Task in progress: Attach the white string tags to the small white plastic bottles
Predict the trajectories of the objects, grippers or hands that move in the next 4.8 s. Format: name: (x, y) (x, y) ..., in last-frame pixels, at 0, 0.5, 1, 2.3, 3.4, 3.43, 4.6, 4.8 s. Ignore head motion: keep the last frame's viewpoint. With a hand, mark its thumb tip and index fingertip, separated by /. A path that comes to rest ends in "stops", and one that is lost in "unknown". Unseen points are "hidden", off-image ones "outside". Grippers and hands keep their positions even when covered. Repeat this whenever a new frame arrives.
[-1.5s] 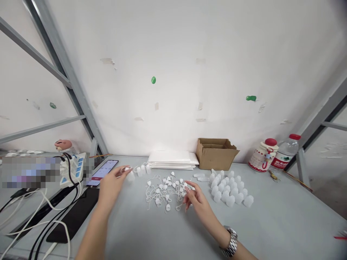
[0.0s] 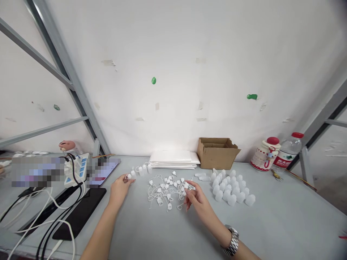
small translucent white plastic bottle: (216, 184) (216, 184) (216, 184) (217, 182) (200, 191) (199, 188) (186, 190) (188, 190)
white cap with string loop: hidden hidden hidden hidden (177, 189) (178, 188) (182, 187) (183, 186)
left hand: (133, 178)/(131, 177) (134, 178)/(133, 177) (136, 178)/(134, 177) (183, 198)/(177, 193) (178, 191)/(178, 192) (179, 190)/(179, 190) (184, 183)/(181, 182) (184, 183)/(183, 178)
right hand: (187, 188)/(185, 182) (184, 190)/(183, 184) (184, 190)/(182, 184) (220, 188)/(220, 186) (201, 194)/(201, 193) (200, 191)/(201, 191) (184, 194)/(186, 194) (185, 193)/(185, 192)

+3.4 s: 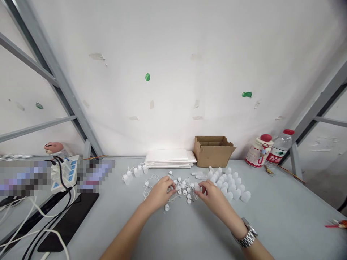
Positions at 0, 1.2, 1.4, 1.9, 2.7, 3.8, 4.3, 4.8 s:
small translucent white plastic bottle: (197, 188) (183, 191) (185, 190) (186, 191) (187, 192) (188, 189) (187, 190) (187, 192)
white cap with string loop: (175, 188) (180, 187) (180, 186) (182, 184) (183, 185) (184, 183) (183, 184) (182, 186)
left hand: (176, 190)/(176, 191) (182, 183)/(179, 182) (181, 183)/(180, 178) (182, 184)/(184, 179) (185, 185)/(189, 183) (182, 185)/(186, 182) (182, 186)/(184, 183) (182, 187)/(182, 185)
right hand: (197, 190)/(198, 191) (182, 194)/(183, 194) (182, 194)/(183, 192) (185, 194)/(186, 196) (185, 193)/(187, 197) (187, 190)/(188, 194) (187, 192)/(188, 196) (186, 194)/(186, 197)

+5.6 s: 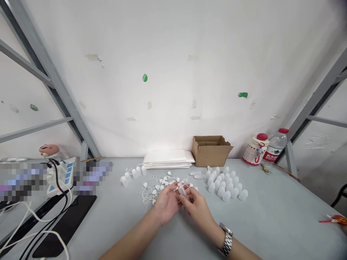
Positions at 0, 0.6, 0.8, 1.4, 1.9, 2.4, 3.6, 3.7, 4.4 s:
left hand: (178, 187)/(179, 185) (178, 186)/(179, 184) (177, 186)/(178, 184) (177, 185)/(180, 183) (178, 184)/(187, 184) (177, 185)/(186, 184) (179, 183)/(183, 179) (183, 187)/(185, 182) (181, 184)/(182, 182)

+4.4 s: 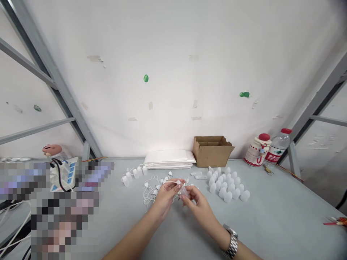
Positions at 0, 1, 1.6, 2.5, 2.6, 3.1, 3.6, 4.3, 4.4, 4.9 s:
small translucent white plastic bottle: (184, 191) (185, 189) (187, 184) (187, 182) (187, 182) (186, 185) (185, 189) (185, 188) (186, 188) (184, 190)
white cap with string loop: (179, 183) (180, 182) (176, 183) (163, 182) (164, 182) hidden hidden hidden hidden hidden
white cap with string loop: hidden hidden hidden hidden hidden hidden (164, 183) (175, 182) stops
left hand: (182, 184)/(183, 183) (179, 184)/(184, 182) (177, 179)/(181, 179) (164, 186)/(164, 186) (164, 186)/(164, 186) (165, 188)/(163, 188) (166, 185)/(165, 184) (177, 183)/(174, 182) (177, 184)/(175, 183) (176, 183)/(178, 179)
right hand: (182, 194)/(181, 192) (183, 193)/(183, 192) (186, 188)/(185, 190) (188, 187)/(185, 192) (188, 188)/(184, 191) (186, 189)/(183, 193) stops

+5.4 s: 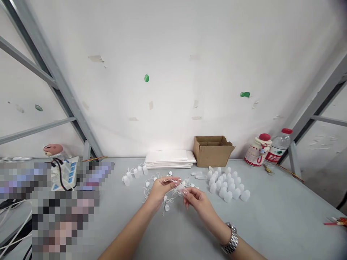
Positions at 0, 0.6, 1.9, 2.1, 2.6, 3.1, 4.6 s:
right hand: (184, 191)/(183, 198) (187, 187)/(186, 188) (188, 183)/(185, 194) (185, 188)/(182, 192) (185, 189)/(183, 192) (184, 190)/(183, 191) (185, 194)/(182, 189)

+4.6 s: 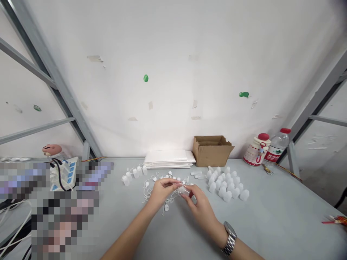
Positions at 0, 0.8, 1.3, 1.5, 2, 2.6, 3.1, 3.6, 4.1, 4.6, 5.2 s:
left hand: (181, 184)/(181, 182) (178, 181)/(175, 184) (168, 172)/(172, 170) (169, 172)/(171, 172) (172, 176)/(175, 177) (172, 176)/(175, 178) (172, 176)/(175, 179) (175, 178)/(177, 180) (173, 174)/(177, 177) (175, 178)/(176, 178) (177, 179)/(179, 180)
right hand: (184, 194)/(182, 188) (187, 195)/(179, 190) (182, 193)/(180, 191) (183, 194)/(180, 192) (184, 192)/(182, 192) (184, 192)/(182, 192) (184, 191)/(182, 195) (183, 193)/(184, 200) (184, 193)/(183, 194) (189, 191)/(185, 186) (189, 189)/(185, 185)

